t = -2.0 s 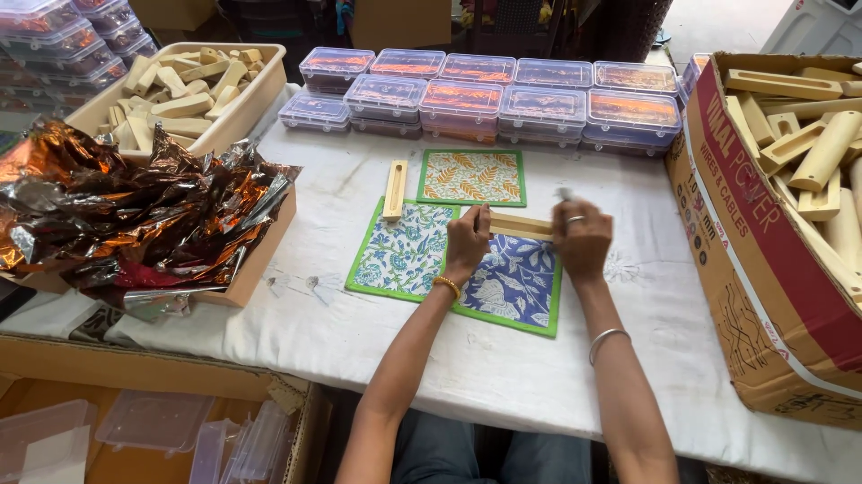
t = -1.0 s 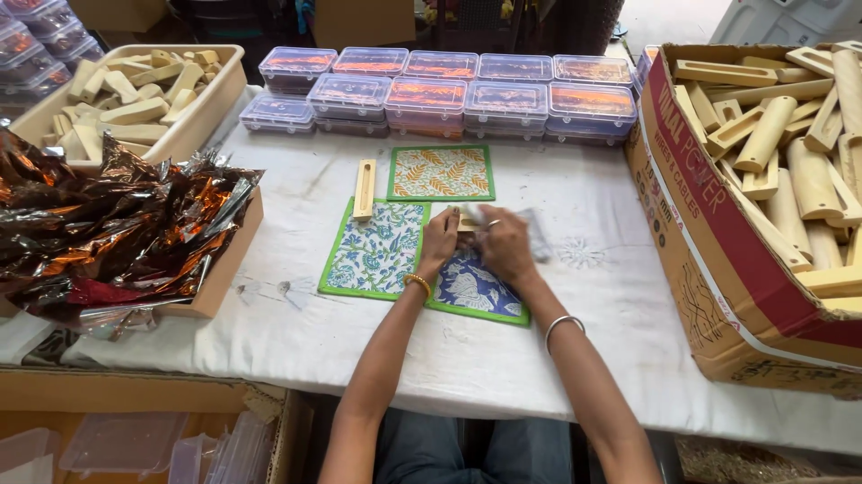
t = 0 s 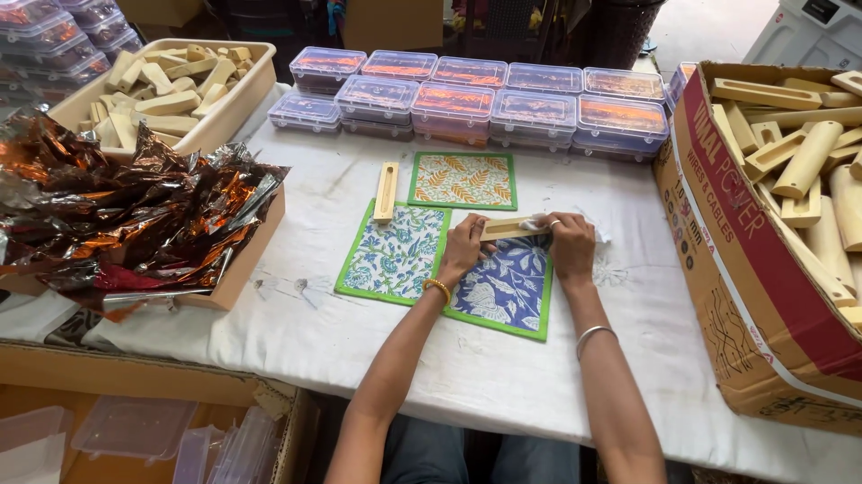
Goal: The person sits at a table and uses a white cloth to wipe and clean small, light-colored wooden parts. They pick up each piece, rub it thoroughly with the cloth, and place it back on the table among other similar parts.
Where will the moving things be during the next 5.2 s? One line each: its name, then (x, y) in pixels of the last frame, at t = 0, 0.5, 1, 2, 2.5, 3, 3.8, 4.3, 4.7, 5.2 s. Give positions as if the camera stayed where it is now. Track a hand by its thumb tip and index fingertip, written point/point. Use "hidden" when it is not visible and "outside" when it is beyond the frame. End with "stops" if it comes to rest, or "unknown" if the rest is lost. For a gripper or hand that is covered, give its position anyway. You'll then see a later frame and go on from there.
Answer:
slotted light wooden holder: (515, 229) (511, 232) (495, 231) (516, 226) (521, 227) (515, 226) (520, 222) (514, 227) (513, 224) (526, 226)
white wiping cloth: (572, 229) (568, 228) (544, 232) (506, 215) hidden hidden (493, 219) (508, 216) (519, 214) (534, 217)
left hand: (483, 217)/(490, 222) (481, 219)/(490, 221) (477, 218)/(485, 223) (478, 211)/(488, 228) (479, 210)/(480, 235) (477, 209)/(491, 225) (478, 208)/(487, 226) (482, 212)/(491, 228) (493, 225)/(492, 224) (483, 232)/(470, 201)
right hand: (551, 225)/(541, 222) (544, 219)/(533, 218) (515, 230)/(502, 222) (508, 226)/(504, 208) (475, 248)/(479, 215) (508, 228)/(528, 204) (485, 240)/(496, 212) (523, 225)/(531, 206) (516, 224)/(519, 202) (495, 235)/(486, 221)

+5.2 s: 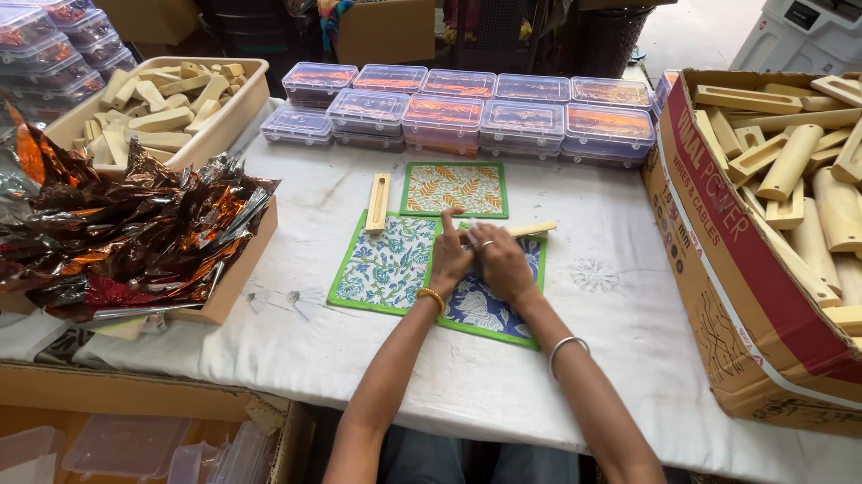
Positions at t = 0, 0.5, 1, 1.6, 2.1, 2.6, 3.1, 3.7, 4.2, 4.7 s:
slotted light wooden holder: (517, 233) (510, 232) (510, 227) (520, 230) (509, 227) (532, 234) (512, 233) (514, 236) (521, 237) (534, 242)
white wiping cloth: (524, 224) (539, 226) (486, 227) (483, 240) (525, 247) (478, 230) (520, 233) (535, 249) (502, 233) (485, 233)
left hand: (475, 241)/(461, 211) (491, 238)/(477, 220) (486, 235)/(464, 204) (479, 239)/(476, 209) (477, 234)/(480, 229) (489, 251)/(488, 253) (489, 233)/(492, 236) (488, 232)/(490, 240) stops
right hand: (486, 243)/(477, 230) (539, 220)/(537, 215) (491, 231)/(483, 219) (482, 238)/(477, 230) (527, 224)/(528, 216) (489, 243)/(477, 225) (512, 235)/(523, 218) (540, 225)/(540, 220) (505, 243)/(502, 232) (487, 240)/(480, 221)

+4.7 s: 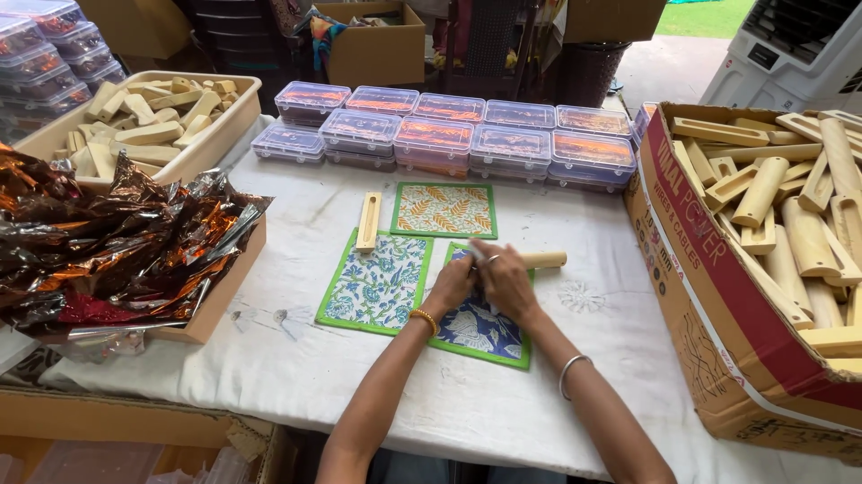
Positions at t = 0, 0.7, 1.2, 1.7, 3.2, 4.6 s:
slotted light wooden holder: (525, 261) (513, 258) (507, 260) (521, 259) stops
white wiping cloth: (478, 251) (499, 253) (534, 271) (473, 257) (484, 266) (554, 255)
right hand: (481, 259)/(473, 240) (503, 251)/(495, 244) (536, 246)/(530, 252) (481, 267)/(472, 247) (486, 274)/(479, 254) (571, 240)/(547, 256)

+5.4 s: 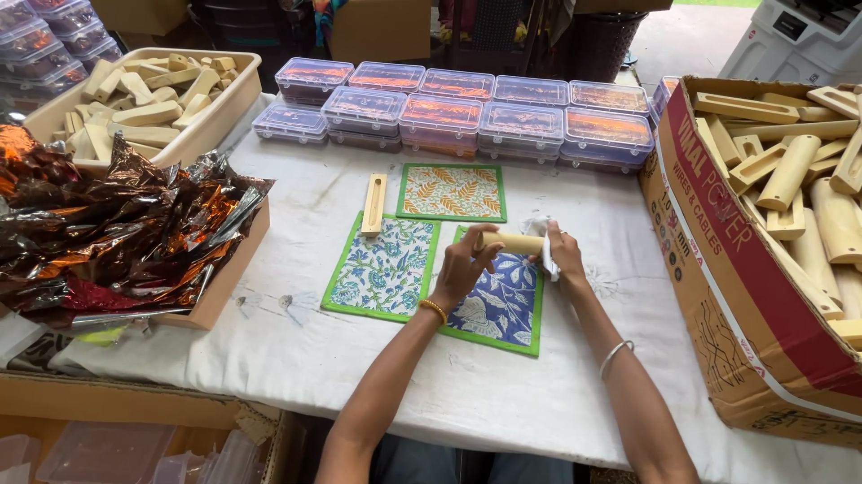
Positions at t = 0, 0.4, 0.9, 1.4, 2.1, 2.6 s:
slotted light wooden holder: (512, 243) (492, 222) (515, 237) (514, 248) stops
white wiping cloth: (544, 246) (512, 252) (487, 227) (537, 207) (537, 219) (536, 225)
left hand: (502, 246)/(498, 230) (499, 236)/(491, 226) (499, 266)/(497, 244) (509, 269)/(500, 257) (508, 268)/(500, 255) (503, 257)/(493, 250)
right hand: (554, 220)/(535, 240) (524, 226)/(513, 250) (492, 240)/(486, 214) (551, 216)/(547, 203) (550, 211)/(539, 206) (553, 207)/(543, 213)

